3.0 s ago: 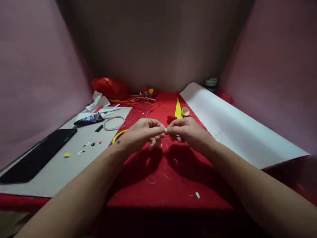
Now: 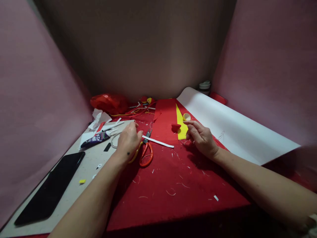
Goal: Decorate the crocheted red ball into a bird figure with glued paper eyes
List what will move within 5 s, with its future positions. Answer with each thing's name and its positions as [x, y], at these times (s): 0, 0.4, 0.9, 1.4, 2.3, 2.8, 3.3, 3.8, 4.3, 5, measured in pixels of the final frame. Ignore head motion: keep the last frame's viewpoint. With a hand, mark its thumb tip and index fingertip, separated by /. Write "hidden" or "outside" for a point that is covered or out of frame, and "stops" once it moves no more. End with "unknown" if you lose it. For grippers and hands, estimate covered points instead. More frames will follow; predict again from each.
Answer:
red ridged dome: [176, 128] [176, 128] [176, 127] [175, 125] [175, 125] [172, 130] [172, 130] [173, 130] [174, 131] [169, 130]
yellow ridged dome: [187, 118] [187, 118] [187, 118] [182, 115] [193, 114] [202, 112] [195, 119] [189, 123] [200, 117] [194, 119]
red paper strip with white backing: [158, 141] [152, 138] stops
left hand: [142, 132]/[141, 130] [145, 131]/[147, 132] [181, 128]/[168, 123] [174, 126]/[169, 123] [181, 126]/[171, 122] [171, 133]/[168, 129] [184, 126]/[185, 122] [187, 126]/[185, 132] [194, 151]/[197, 158] [172, 133]/[169, 131]
right hand: [189, 126]/[183, 124] [192, 123]/[188, 120] [197, 117]/[194, 107] [181, 115]/[181, 112] [195, 110]/[196, 112] [207, 102]/[204, 111] [198, 111]/[198, 118] [193, 116]/[195, 121] [201, 113]/[205, 115] [196, 116]/[196, 118]

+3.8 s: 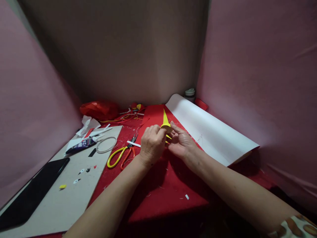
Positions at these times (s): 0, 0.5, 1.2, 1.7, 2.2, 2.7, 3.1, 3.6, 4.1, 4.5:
yellow ridged dome: [166, 129] [178, 123] [173, 125] [169, 127] [162, 132] stops
left hand: [165, 132]/[165, 136] [172, 155]/[174, 161] [156, 139]/[153, 137] [164, 141]/[164, 138] [164, 140]/[163, 141] stops
right hand: [169, 122]/[171, 127] [179, 119]/[182, 121] [175, 122]/[176, 124] [169, 124]/[168, 124] [163, 132]/[162, 127] stops

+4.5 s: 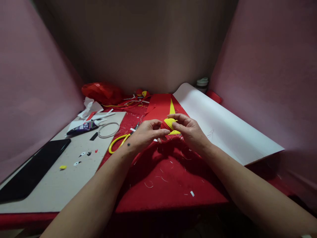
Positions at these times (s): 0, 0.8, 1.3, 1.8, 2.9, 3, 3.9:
red ridged dome: [165, 126] [165, 126] [171, 124] [167, 127] [169, 125] [168, 125] [171, 121]
yellow ridged dome: [170, 123] [171, 123] [176, 127] [174, 130] [174, 130] [174, 129] [172, 128]
left hand: [171, 131]/[169, 133] [172, 132]/[167, 126] [170, 135]/[167, 116] [170, 134]/[168, 124] [173, 133]/[169, 120] [171, 132]/[169, 121] [170, 131]/[165, 118]
right hand: [171, 123]/[169, 118] [169, 127]/[168, 119] [175, 121]/[174, 118] [172, 123]/[171, 123] [174, 121]/[166, 125] [175, 120]/[167, 124] [176, 119]/[176, 121]

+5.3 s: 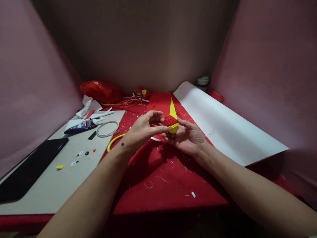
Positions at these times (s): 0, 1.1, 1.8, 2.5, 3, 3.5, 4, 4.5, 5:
red ridged dome: [170, 121] [169, 120] [166, 125] stops
red paper strip with white backing: [155, 139] [155, 139] [154, 141] [158, 128] [157, 134] [161, 134] [165, 130] stops
left hand: [170, 128]/[164, 116] [167, 125]/[162, 113] [154, 140]/[153, 141] [159, 128]/[153, 130] [168, 131]/[163, 133] [170, 131]/[167, 136] [167, 130]/[167, 135] [165, 132]/[167, 136] [166, 133]/[166, 137]
right hand: [175, 121]/[169, 121] [175, 119]/[171, 120] [167, 127]/[170, 119] [165, 132]/[166, 121] [168, 128]/[166, 132] [171, 128]/[167, 134] [171, 130]/[168, 133] [170, 131]/[167, 134] [171, 131]/[169, 137]

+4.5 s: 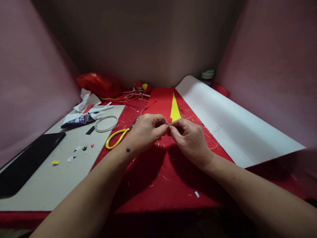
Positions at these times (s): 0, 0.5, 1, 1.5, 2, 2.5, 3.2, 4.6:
red paper strip with white backing: [168, 125] [169, 125] [168, 126] [164, 123] [158, 118] [155, 115] [150, 108] [164, 112]
small white backing scrap: hidden hidden hidden [167, 128] [166, 152] stops
left hand: [167, 128]/[169, 132] [168, 128]/[168, 133] [168, 129]/[168, 134] [163, 124]/[161, 130] [160, 119]/[158, 125] [160, 115]/[157, 121] [152, 111]/[153, 112] [163, 117]/[167, 118]
right hand: [172, 127]/[169, 130] [173, 127]/[171, 133] [172, 128]/[170, 134] [172, 129]/[170, 134] [167, 138]/[163, 143] [171, 131]/[171, 116] [167, 129]/[170, 115] [172, 141]/[169, 112]

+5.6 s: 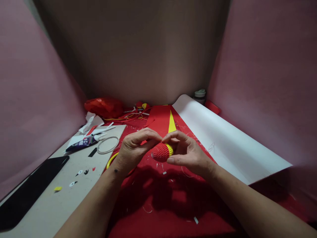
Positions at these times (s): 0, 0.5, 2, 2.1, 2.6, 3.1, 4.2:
red ridged dome: [160, 153] [160, 153] [169, 136] stops
yellow ridged dome: [169, 150] [170, 150] [173, 143] [173, 142] [172, 141] [172, 141] [174, 141]
red paper strip with white backing: [159, 143] [159, 143] [161, 145] [162, 146] [161, 148] [163, 147] [169, 149]
left hand: [160, 141]/[162, 143] [159, 142]/[163, 143] [163, 142]/[165, 139] [163, 142]/[165, 140] [165, 142]/[166, 142] [166, 142]/[164, 148] [165, 144]/[169, 145]
right hand: [167, 164]/[166, 143] [166, 166]/[166, 144] [176, 139]/[175, 130] [176, 138]/[174, 130] [174, 137]/[173, 131] [174, 137]/[175, 133] [174, 137]/[178, 134]

